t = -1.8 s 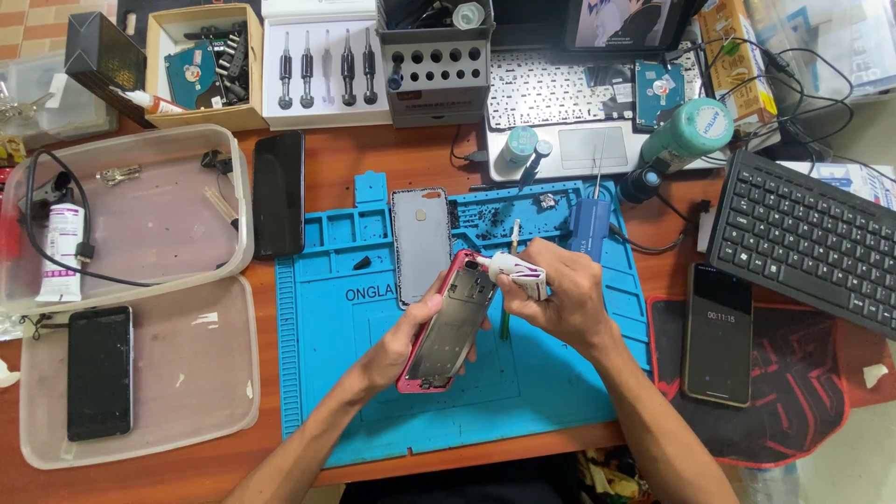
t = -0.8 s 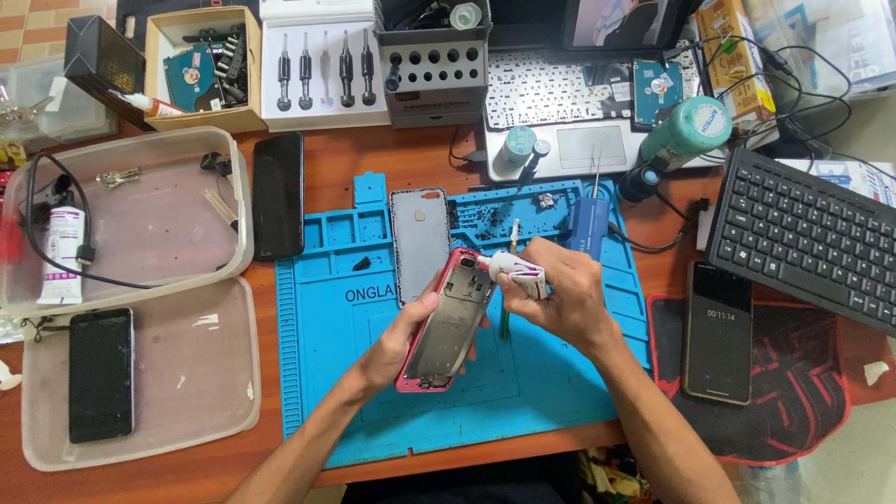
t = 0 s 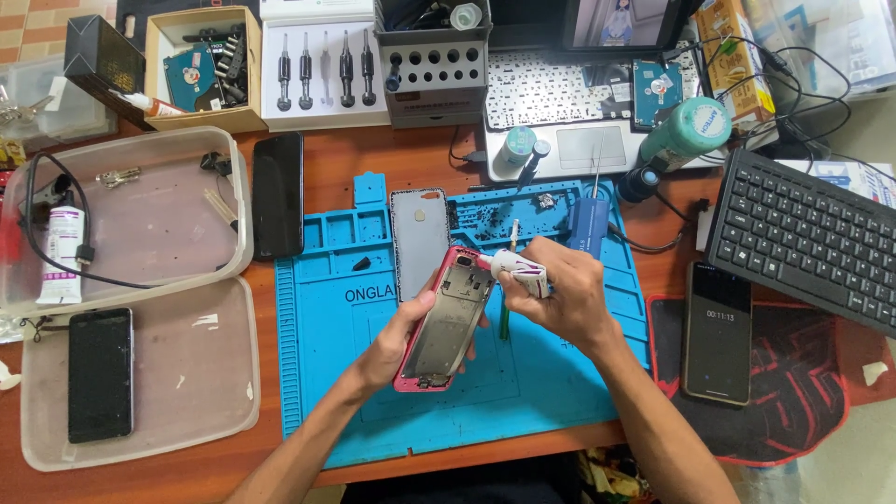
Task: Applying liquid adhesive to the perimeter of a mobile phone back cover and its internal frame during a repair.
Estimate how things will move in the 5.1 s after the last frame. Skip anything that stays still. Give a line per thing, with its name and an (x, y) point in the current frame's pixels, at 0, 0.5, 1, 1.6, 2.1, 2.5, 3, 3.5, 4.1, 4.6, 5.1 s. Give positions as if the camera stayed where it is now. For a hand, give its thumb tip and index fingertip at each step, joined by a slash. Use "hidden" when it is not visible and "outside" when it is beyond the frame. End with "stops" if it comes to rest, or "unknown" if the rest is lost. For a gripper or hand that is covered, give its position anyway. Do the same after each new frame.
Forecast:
left hand: (425, 294)/(462, 259) (423, 293)/(470, 264) (422, 290)/(478, 273) (417, 285)/(481, 276) (416, 284)/(482, 274) (414, 285)/(482, 276) (418, 284)/(487, 283) (414, 283)/(485, 282) stops

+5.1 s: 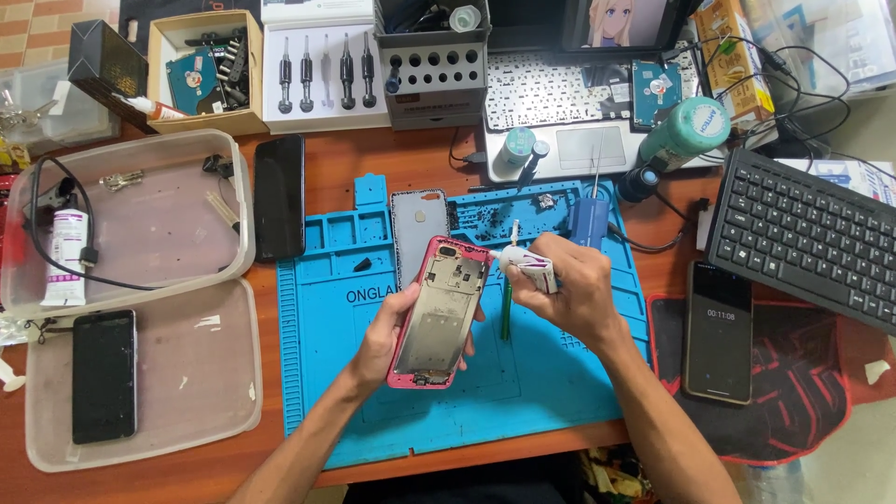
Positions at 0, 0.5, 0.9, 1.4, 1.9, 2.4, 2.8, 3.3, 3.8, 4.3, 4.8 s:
pink phone frame: (438, 314) (437, 313) (437, 312) (436, 311) (434, 310) (433, 310) (432, 309) (414, 292) (400, 276) (406, 278) (411, 280)
white and purple glue tube: (528, 267) (529, 267) (526, 268) (527, 269) (525, 271) (523, 272) (521, 273) (506, 249) (491, 248) (511, 256) (515, 255)
left hand: (410, 280)/(480, 284) (406, 280)/(480, 288) (405, 280)/(479, 287) (406, 278)/(479, 287) (401, 274)/(478, 292) (396, 272)/(476, 290) (396, 272)/(478, 289) (371, 263)/(450, 267) (355, 249)/(430, 248) (364, 244)/(444, 263) (373, 249)/(450, 269)
right hand: (507, 266)/(526, 271) (508, 265)/(529, 273) (505, 265)/(524, 276) (506, 268)/(526, 276) (506, 268)/(525, 279) (505, 269)/(524, 281) (503, 270)/(523, 283) (499, 254)/(498, 236) (492, 260)/(486, 224) (498, 260)/(503, 257) (502, 261)/(505, 258)

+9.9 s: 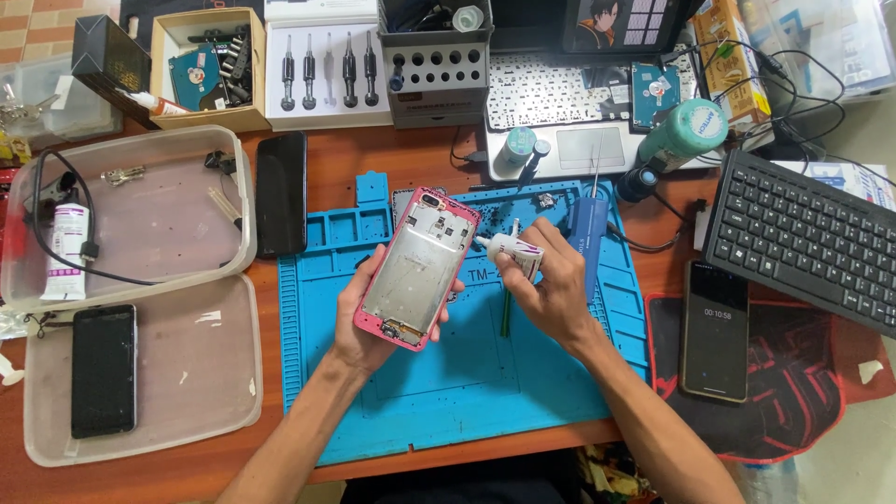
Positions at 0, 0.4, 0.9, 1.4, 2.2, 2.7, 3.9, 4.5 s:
white and purple glue tube: (514, 251) (512, 254) (509, 255) (509, 257) (506, 260) (503, 264) (494, 272) (490, 275)
left hand: (376, 246)/(446, 260) (377, 245)/(447, 259) (376, 243)/(446, 258) (375, 244)/(446, 259) (375, 243)/(445, 257) (377, 241)/(445, 256) (373, 237)/(436, 250) (371, 236)/(428, 248)
right hand: (501, 253)/(509, 264) (498, 256)/(508, 265) (493, 256)/(510, 267) (494, 260)/(505, 266) (489, 264)/(500, 269) (486, 265)/(500, 272) (478, 275)/(491, 280) (475, 277)/(489, 283)

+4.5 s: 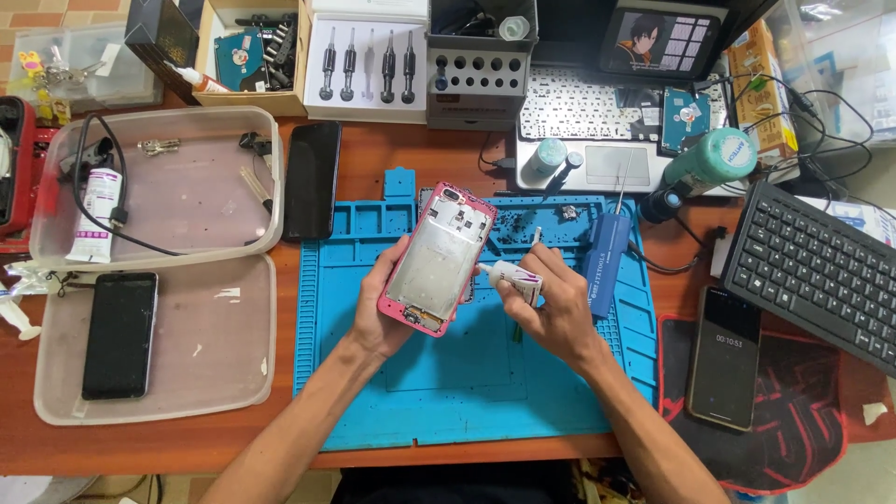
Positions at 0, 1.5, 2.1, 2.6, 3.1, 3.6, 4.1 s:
pink phone frame: (437, 260) (437, 254) (434, 252) (433, 249) (431, 250) stops
white and purple glue tube: (514, 279) (506, 289) (500, 292) (499, 292) (497, 296) (494, 300) (491, 303)
left hand: (405, 228)/(457, 246) (403, 220)/(459, 237) (400, 215)/(453, 234) (398, 215)/(453, 233) (398, 213)/(451, 230) (393, 211)/(450, 230) (394, 229)/(442, 213)
right hand: (500, 279)/(511, 287) (490, 289)/(510, 304) (486, 294)/(505, 307) (485, 293)/(506, 305) (482, 297)/(505, 311) (478, 300)/(501, 314) (474, 308)/(497, 312)

